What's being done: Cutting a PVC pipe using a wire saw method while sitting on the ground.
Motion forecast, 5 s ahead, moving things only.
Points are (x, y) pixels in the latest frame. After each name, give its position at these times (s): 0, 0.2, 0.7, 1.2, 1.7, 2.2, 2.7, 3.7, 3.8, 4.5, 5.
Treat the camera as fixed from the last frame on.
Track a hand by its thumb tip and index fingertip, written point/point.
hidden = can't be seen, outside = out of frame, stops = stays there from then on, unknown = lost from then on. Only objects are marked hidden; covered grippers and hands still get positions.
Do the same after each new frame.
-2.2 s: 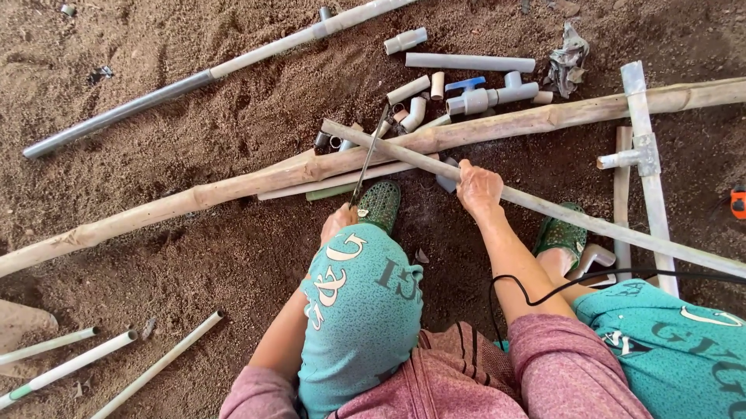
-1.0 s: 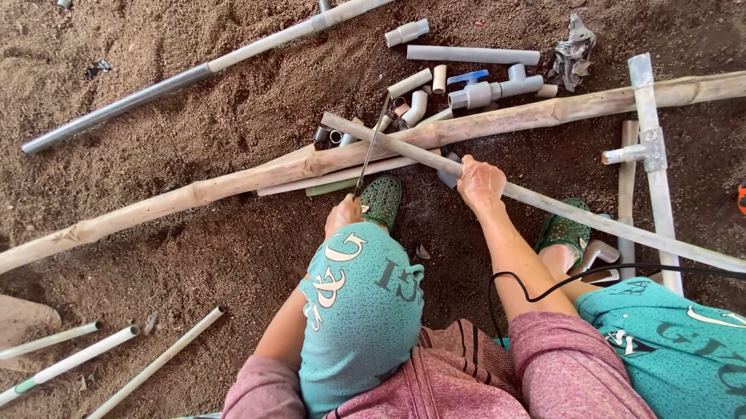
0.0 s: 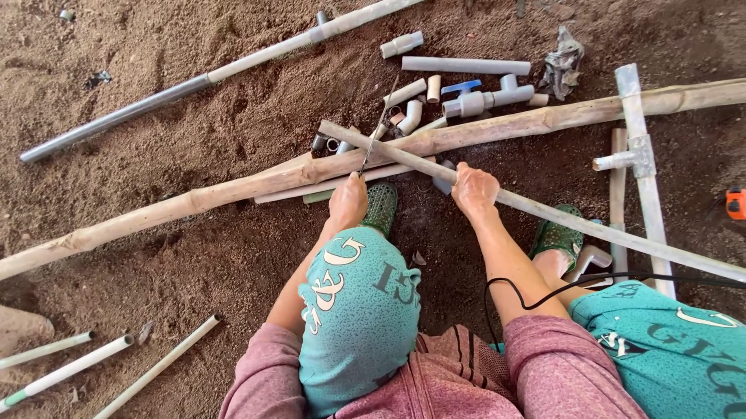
small hacksaw: (378, 128) (367, 146) (381, 122) (376, 138) (365, 156) (373, 139) (382, 128) (370, 150) (364, 158) (364, 159) (373, 135)
left hand: (363, 189)/(356, 186) (359, 205)/(353, 208) (361, 175)/(357, 178) (362, 192)/(356, 197) (354, 225)/(349, 228) (360, 202)/(357, 197) (366, 196)/(360, 185) (360, 209)/(354, 213) (353, 216)/(350, 223) (352, 216)/(349, 221) (359, 198)/(354, 201)
right hand: (470, 161)/(481, 171) (468, 157)/(476, 167) (474, 163)/(481, 166) (461, 186)/(465, 179) (459, 183)/(462, 175) stops

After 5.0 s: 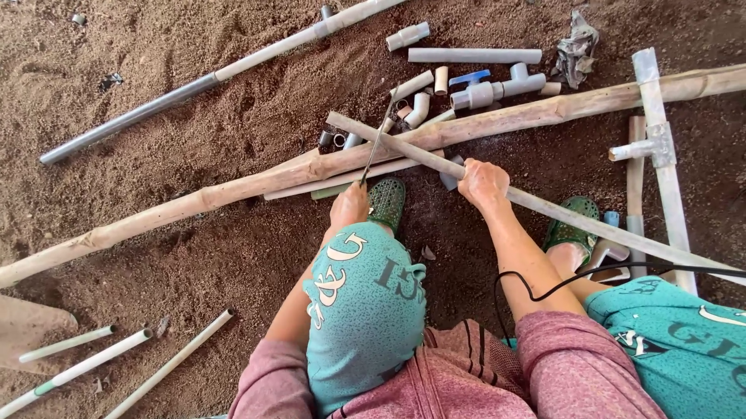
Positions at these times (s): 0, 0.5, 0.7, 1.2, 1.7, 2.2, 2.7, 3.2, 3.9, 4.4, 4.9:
small hacksaw: (378, 136) (385, 126) (375, 147) (384, 121) (377, 137) (368, 155) (374, 136) (388, 115) (381, 126) stops
left hand: (365, 200)/(360, 202) (371, 183)/(365, 191) (358, 219)/(356, 205) (366, 175)/(361, 183) (362, 192)/(357, 198) (353, 207)/(347, 217) (363, 200)/(354, 198) (368, 169)/(363, 177) (366, 181)/(359, 185) (365, 185)/(358, 193) (365, 184)/(359, 194)
right hand: (467, 179)/(467, 172) (465, 180)/(466, 175) (465, 179)/(465, 175) (459, 181)/(463, 175) (459, 180)/(462, 174) (457, 181)/(462, 175) (458, 179)/(461, 173) (461, 179)/(464, 173) (458, 182)/(461, 175) (465, 150)/(472, 163) (469, 148)/(473, 169)

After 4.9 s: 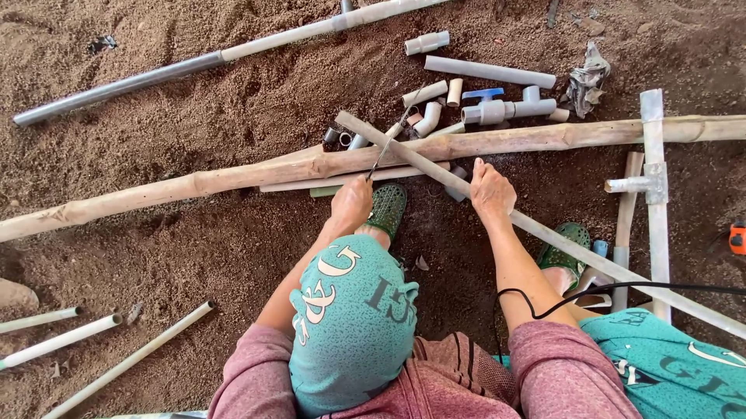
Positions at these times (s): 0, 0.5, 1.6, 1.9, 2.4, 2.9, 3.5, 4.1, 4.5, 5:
small hacksaw: (393, 132) (396, 131) (376, 162) (398, 125) (383, 151) (376, 164) (378, 151) (385, 140) (401, 119) (381, 145)
left hand: (369, 185)/(362, 194) (371, 189)/(363, 192) (347, 219)/(346, 221) (371, 178)/(366, 186) (355, 200)/(363, 207) (358, 225)/(353, 230) (354, 208)/(351, 207) (367, 206)/(360, 201) (375, 171)/(369, 182) (351, 207)/(351, 201)

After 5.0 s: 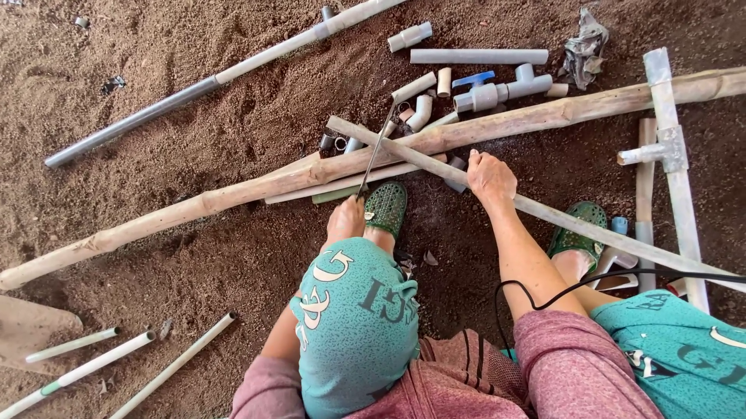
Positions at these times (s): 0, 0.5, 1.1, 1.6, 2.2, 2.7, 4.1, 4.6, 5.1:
small hacksaw: (377, 147) (374, 157) (376, 151) (390, 122) (394, 119) (377, 155) (381, 142) (385, 134) (383, 136)
left hand: (353, 212)/(353, 205) (364, 223)/(357, 213) (364, 214)/(362, 207) (369, 179)/(365, 191) (375, 174)/(369, 186) (361, 209)/(357, 211) (354, 211)/(366, 173) (355, 205)/(368, 165) (353, 204)/(365, 164)

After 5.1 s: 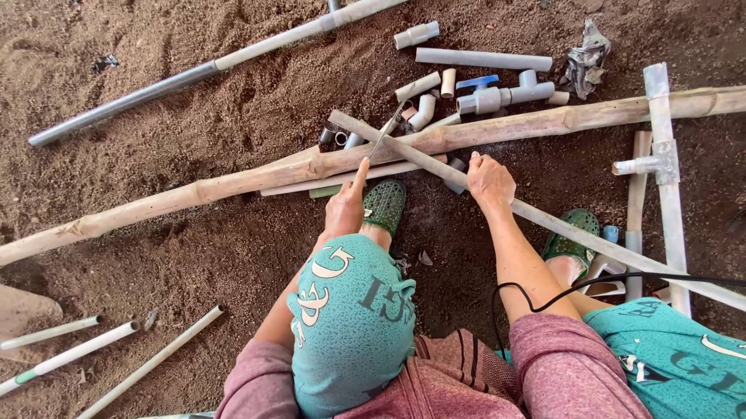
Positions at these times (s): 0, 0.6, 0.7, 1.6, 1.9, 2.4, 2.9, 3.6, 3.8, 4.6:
small hacksaw: (385, 132) (387, 121) (387, 126) (387, 126) (378, 145) (378, 147) (386, 126) (376, 148) (387, 125) (384, 125)
left hand: (351, 199)/(365, 159) (355, 192)/(370, 152) (355, 195)/(370, 154) (363, 179)/(358, 187) (357, 196)/(354, 205) (362, 202)/(357, 206) (366, 182)/(364, 190) (361, 202)/(357, 209) (365, 181)/(361, 186) (367, 182)/(364, 189)

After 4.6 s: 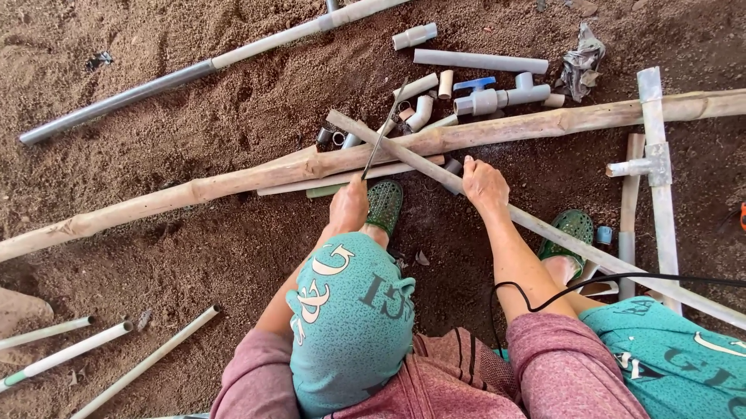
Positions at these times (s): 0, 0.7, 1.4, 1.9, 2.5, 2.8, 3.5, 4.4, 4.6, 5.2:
small hacksaw: (382, 129) (375, 149) (374, 150) (374, 146) (378, 145) (389, 122) (390, 121) (387, 125) (373, 151) (377, 145)
left hand: (365, 185)/(361, 192) (361, 208)/(352, 207) (356, 204)/(350, 210) (358, 201)/(353, 208) (360, 200)/(354, 207) (364, 181)/(361, 184) (364, 176)/(359, 184) (362, 180)/(360, 184) (356, 206)/(351, 212) (360, 203)/(354, 206)

